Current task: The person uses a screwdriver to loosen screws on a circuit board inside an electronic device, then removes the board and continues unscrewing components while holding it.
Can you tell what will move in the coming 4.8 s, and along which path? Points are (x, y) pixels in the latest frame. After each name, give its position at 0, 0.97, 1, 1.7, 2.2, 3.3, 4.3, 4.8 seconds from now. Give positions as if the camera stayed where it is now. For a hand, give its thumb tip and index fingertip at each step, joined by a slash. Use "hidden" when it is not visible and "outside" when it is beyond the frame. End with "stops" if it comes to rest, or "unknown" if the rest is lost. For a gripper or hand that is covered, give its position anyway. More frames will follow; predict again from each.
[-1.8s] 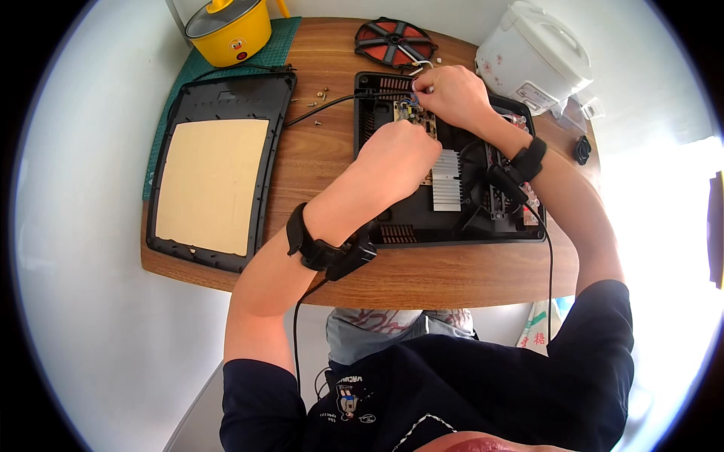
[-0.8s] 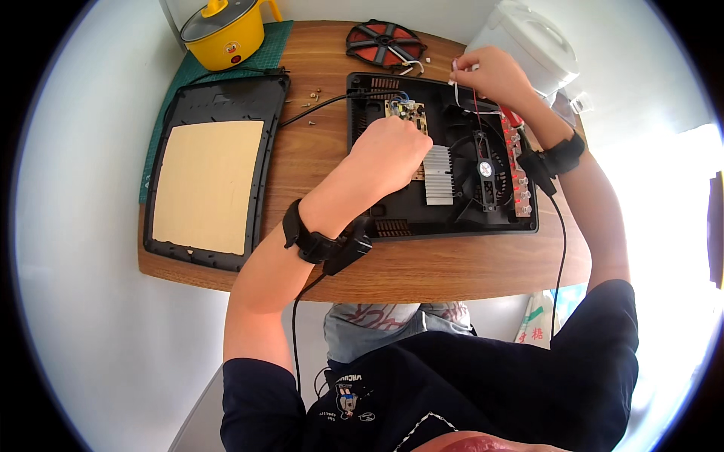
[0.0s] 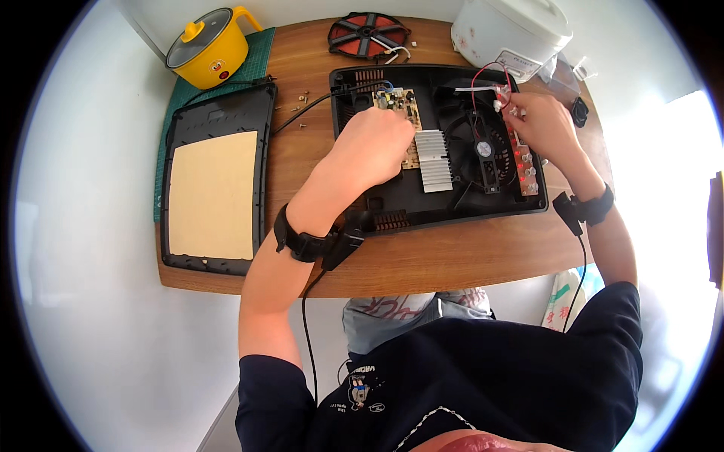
green circuit board with silver heatsink: (412, 138) (414, 141) (415, 142) (437, 132) (454, 102) (381, 58) (400, 76) (405, 77)
stars-and-stripes screwdriver: hidden hidden hidden hidden (536, 161) (525, 168) (488, 143) (483, 147)
thin red and white wires with connectors: (486, 68) (433, 74) stops
left hand: (398, 153)/(393, 145) (395, 149)/(392, 140) (395, 149)/(392, 139) (382, 89)/(378, 86) (379, 74)/(375, 70) (334, 43)/(340, 42) (376, 62)/(366, 58) (342, 118)/(324, 95)
right hand: (513, 116)/(509, 105) (534, 156)/(532, 146) (532, 157)/(531, 145) (476, 154)/(479, 130) (498, 94)/(502, 78) (462, 104)/(461, 84) (429, 104)/(425, 96) (429, 105)/(432, 104)

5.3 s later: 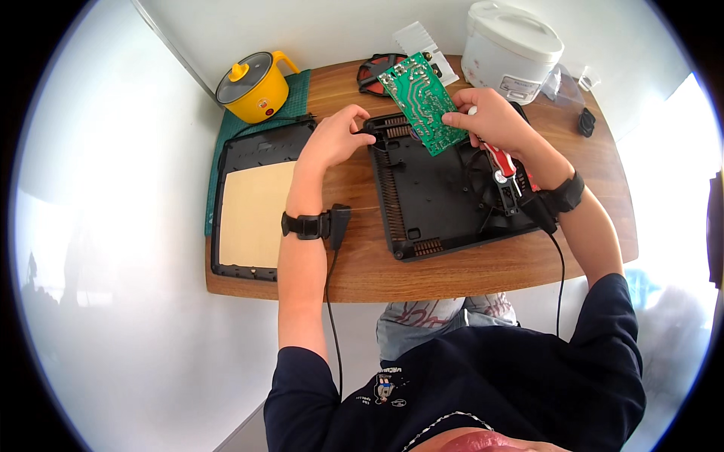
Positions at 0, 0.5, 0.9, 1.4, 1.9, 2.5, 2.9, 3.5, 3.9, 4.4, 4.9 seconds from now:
green circuit board with silver heatsink: (422, 95) (435, 129) (423, 140) (426, 154) (428, 163) (427, 166) (428, 167) (419, 171) stops
stars-and-stripes screwdriver: (501, 160) (504, 203) (495, 209) (534, 159) (509, 129) (487, 128) (482, 130) (457, 122) (457, 112) (463, 112) (466, 114)
left hand: (370, 143)/(361, 122) (400, 137)/(411, 123) (406, 118)/(427, 113) (413, 135)/(425, 124) (417, 147)/(425, 136) (417, 152)/(427, 139) (418, 151)/(428, 138) (410, 154)/(419, 144) stops
right hand: (444, 121)/(450, 121) (449, 159)/(449, 161) (438, 164)/(439, 164) (543, 88)/(523, 76) (588, 98)/(555, 70) (556, 99)/(518, 83) (556, 110)/(520, 87) (443, 101)/(465, 72) (442, 102)/(458, 67) (447, 105)/(448, 71) (462, 93)/(449, 77)

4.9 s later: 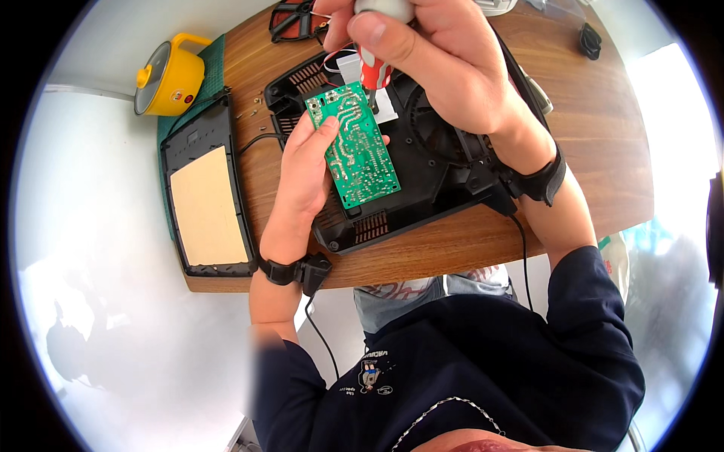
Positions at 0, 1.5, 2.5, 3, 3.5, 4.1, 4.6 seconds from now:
green circuit board with silver heatsink: (355, 137) (354, 139) (352, 143) (340, 118) (297, 109) (286, 109) (293, 108)
stars-and-stripes screwdriver: (376, 63) (406, 54) (424, 87) (433, 80) (398, 136) (416, 139) (411, 148)
left hand: (336, 115)/(352, 99) (345, 120)/(355, 102) (345, 119)/(355, 102) (343, 116)/(342, 91) (299, 105)/(284, 78) (302, 112)/(279, 84) (306, 112)/(286, 82)
right hand: (357, 29)/(328, 7) outside/(406, 8) (402, 16)/(402, 61) (461, 91)/(457, 49) (419, 172)/(415, 117) (456, 150)/(433, 128) (435, 188)/(419, 134)

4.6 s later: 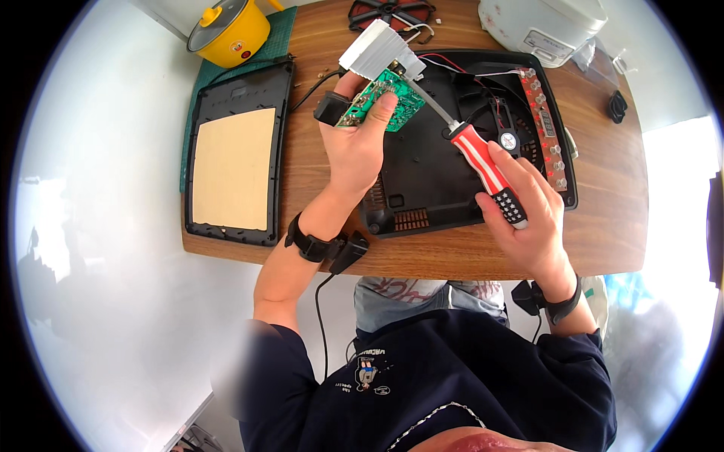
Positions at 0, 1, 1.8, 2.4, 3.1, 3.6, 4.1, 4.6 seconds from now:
stars-and-stripes screwdriver: (476, 154) (473, 136) (474, 124) (482, 128) (466, 147) (486, 137) (480, 133) (480, 132)
right hand: (483, 194)/(491, 143) (485, 179)/(512, 137) (498, 162)/(528, 129) (508, 163)/(539, 130) (476, 189)/(467, 194) (491, 162)/(531, 113) (491, 172)/(529, 117) (498, 169)/(530, 120)

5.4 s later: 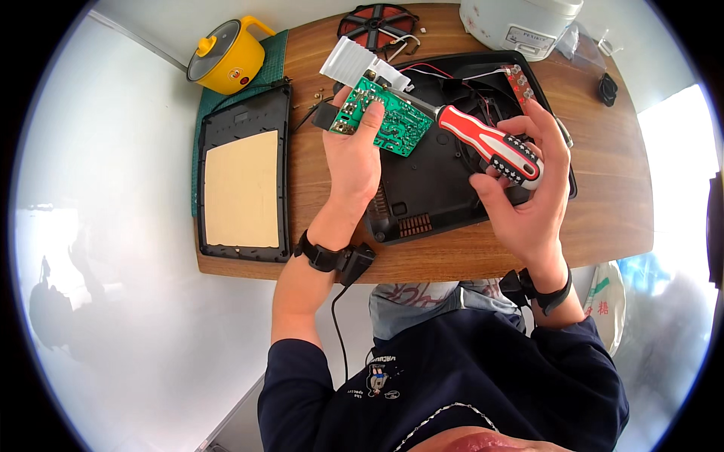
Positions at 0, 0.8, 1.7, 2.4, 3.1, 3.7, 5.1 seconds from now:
stars-and-stripes screwdriver: (473, 133) (474, 136) (468, 132) (471, 133) (472, 140) (486, 129) (439, 76)
left hand: (378, 105)/(366, 79) (379, 105)/(367, 79) (378, 104)/(366, 80) (377, 105)/(367, 81) (379, 105)/(368, 81) (378, 105)/(367, 80) (407, 115)/(389, 84)
right hand: (484, 165)/(518, 106) (489, 166)/(508, 113) (498, 168)/(519, 102) (489, 161)/(518, 103) (490, 167)/(505, 123) (520, 165)/(521, 124) (416, 96)/(425, 88)

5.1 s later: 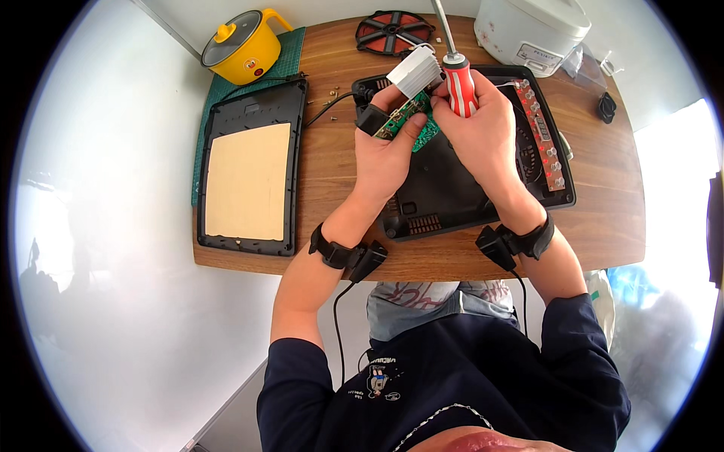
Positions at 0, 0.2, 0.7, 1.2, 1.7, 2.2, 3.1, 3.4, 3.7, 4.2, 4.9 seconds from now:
stars-and-stripes screwdriver: (459, 84) (460, 88) (461, 101) (472, 94) (466, 110) (492, 107) (545, 141) (552, 147) (553, 154) (513, 170) (482, 170)
left hand: (425, 118)/(410, 87) (424, 118)/(410, 87) (427, 120)/(415, 90) (428, 122)/(415, 90) (432, 123)/(420, 92) (418, 114)/(406, 89) (403, 107)/(389, 82) (403, 109)/(391, 83) (404, 110)/(393, 84) (411, 111)/(398, 84) (411, 112)/(401, 85)
right hand: (437, 100)/(444, 94) (438, 101)/(447, 95) (441, 105)/(451, 92) (442, 104)/(454, 103) (443, 112)/(457, 99) (453, 120)/(470, 106) (564, 160)/(526, 107) (552, 172)/(528, 105) (527, 183)/(526, 103) (492, 200)/(477, 127) (482, 182)/(477, 146)

